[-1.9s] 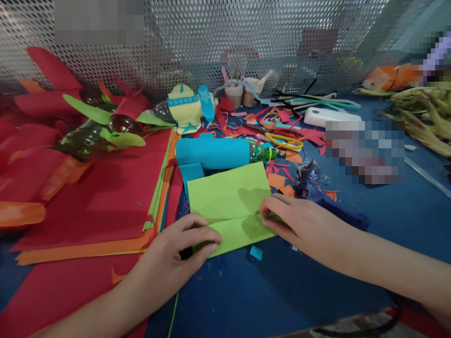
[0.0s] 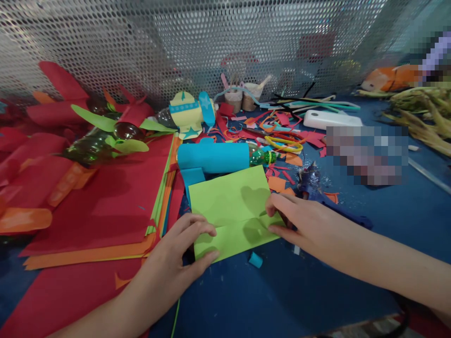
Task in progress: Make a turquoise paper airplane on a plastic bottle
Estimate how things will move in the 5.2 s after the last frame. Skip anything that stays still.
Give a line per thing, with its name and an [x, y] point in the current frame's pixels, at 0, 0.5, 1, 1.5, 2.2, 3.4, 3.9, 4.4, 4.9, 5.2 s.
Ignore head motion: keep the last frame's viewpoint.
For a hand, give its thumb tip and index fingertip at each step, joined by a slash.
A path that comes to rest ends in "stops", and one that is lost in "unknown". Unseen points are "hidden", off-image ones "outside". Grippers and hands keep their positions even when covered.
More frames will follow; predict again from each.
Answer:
left hand: [212, 247]/[215, 240] [209, 248]/[213, 246] [206, 250]/[216, 257] [205, 248]/[215, 254] [214, 250]/[215, 253] [208, 260]/[233, 261] [209, 256]/[237, 261] [209, 258]/[235, 260] stops
right hand: [274, 224]/[273, 221] [273, 225]/[267, 227] [274, 223]/[265, 232] [274, 224]/[265, 230] [273, 227]/[282, 221] [272, 226]/[283, 223] [272, 227]/[283, 226] [272, 228]/[280, 225] [258, 270]/[242, 266] [253, 271]/[238, 263]

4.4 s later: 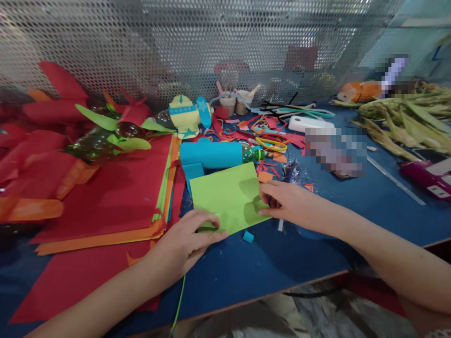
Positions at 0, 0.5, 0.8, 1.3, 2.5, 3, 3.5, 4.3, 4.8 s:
left hand: [210, 236]/[231, 237] [211, 236]/[230, 239] [211, 237]/[229, 238] [209, 237]/[230, 237] [205, 231]/[233, 234] [207, 237]/[231, 235] [204, 236]/[230, 235] [210, 242]/[228, 241] [200, 248]/[214, 250]
right hand: [261, 212]/[267, 209] [249, 239]/[237, 240] [245, 242]/[233, 239] [248, 236]/[240, 238] [279, 220]/[272, 226] [277, 284]/[274, 250] [288, 174]/[283, 174] [241, 247]/[232, 238] [235, 258]/[229, 238]

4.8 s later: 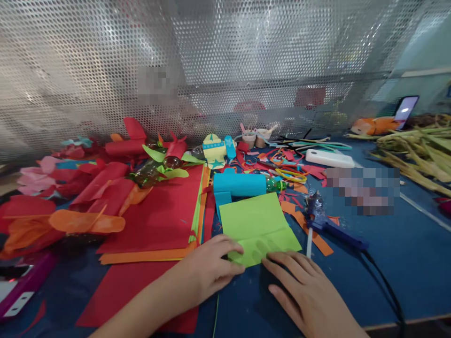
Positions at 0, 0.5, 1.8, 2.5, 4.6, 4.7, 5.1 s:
lime green paper sheet: [256, 228] [258, 227] [252, 225] [265, 240] [255, 214] [236, 214] [233, 193]
left hand: [235, 270]/[247, 274] [230, 278]/[231, 283] [233, 244]/[226, 212] [223, 220]/[219, 204] unknown
right hand: [270, 283]/[261, 263] [272, 283]/[263, 263] [294, 246]/[291, 247] [313, 238]/[312, 236] [323, 225]/[303, 210] [298, 220]/[284, 207] [271, 181]/[268, 189]

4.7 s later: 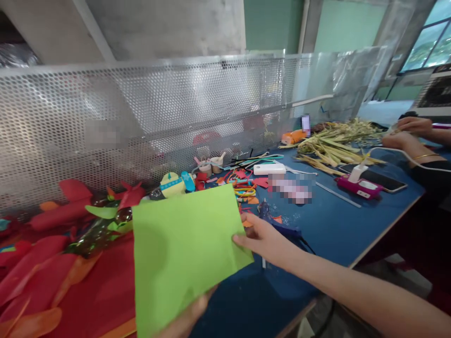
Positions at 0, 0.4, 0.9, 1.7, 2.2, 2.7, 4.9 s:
lime green paper sheet: [189, 252] [189, 231] [180, 238] [172, 238] [171, 237] [173, 238] [142, 246]
yellow and red handled scissors: hidden hidden [238, 189] [259, 168] [261, 166] [247, 194] [215, 271]
left hand: [203, 273]/[204, 252] [197, 250]/[188, 234] [194, 253]/[181, 235] [190, 253]/[178, 234] [191, 250]/[176, 230] [193, 250]/[183, 232] [171, 250]/[164, 240]
right hand: [229, 238]/[229, 229] [220, 208]/[221, 216] [243, 193]/[242, 188] [243, 178]/[241, 174] [243, 174]/[242, 176] [247, 200]/[245, 196] [222, 291]/[216, 300]

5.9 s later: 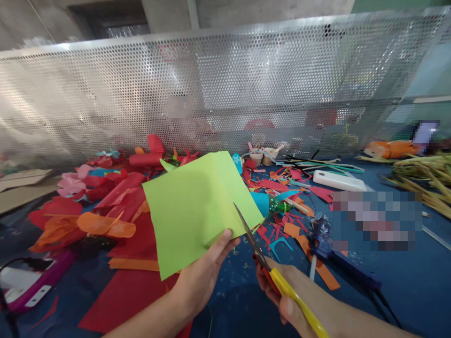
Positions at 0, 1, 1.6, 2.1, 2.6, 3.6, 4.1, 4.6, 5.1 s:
lime green paper sheet: [199, 211] [190, 211] [207, 214] [219, 221] [230, 227] [210, 243] [204, 257] [202, 261] [207, 252]
yellow and red handled scissors: [266, 266] [264, 264] [267, 259] [272, 255] [276, 252] [276, 259] [274, 264] stops
left hand: [231, 229]/[226, 228] [227, 229]/[212, 211] [238, 238]/[233, 236] outside [226, 190]/[222, 173] [217, 205]/[220, 199] [211, 215]/[225, 193] [209, 215]/[224, 192] [209, 219]/[228, 192]
right hand: [285, 302]/[273, 296] [274, 301]/[273, 299] [288, 302]/[264, 295] unknown

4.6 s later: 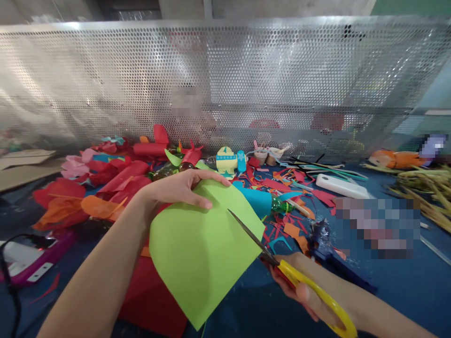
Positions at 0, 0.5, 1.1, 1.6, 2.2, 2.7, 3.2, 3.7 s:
lime green paper sheet: [204, 251] [210, 242] [211, 261] [210, 261] [207, 260] [210, 267] [210, 270] [211, 264]
left hand: [214, 207]/[229, 186] [214, 211]/[233, 186] [219, 225]/[243, 195] [217, 226]/[242, 194] [216, 226]/[241, 190] [222, 238]/[250, 199] stops
right hand: [298, 293]/[288, 296] [304, 298]/[287, 300] [301, 304]/[288, 307] [297, 298]/[291, 299] [298, 304]/[285, 296] [296, 308]/[282, 302] [299, 308]/[291, 304] [296, 309]/[291, 306]

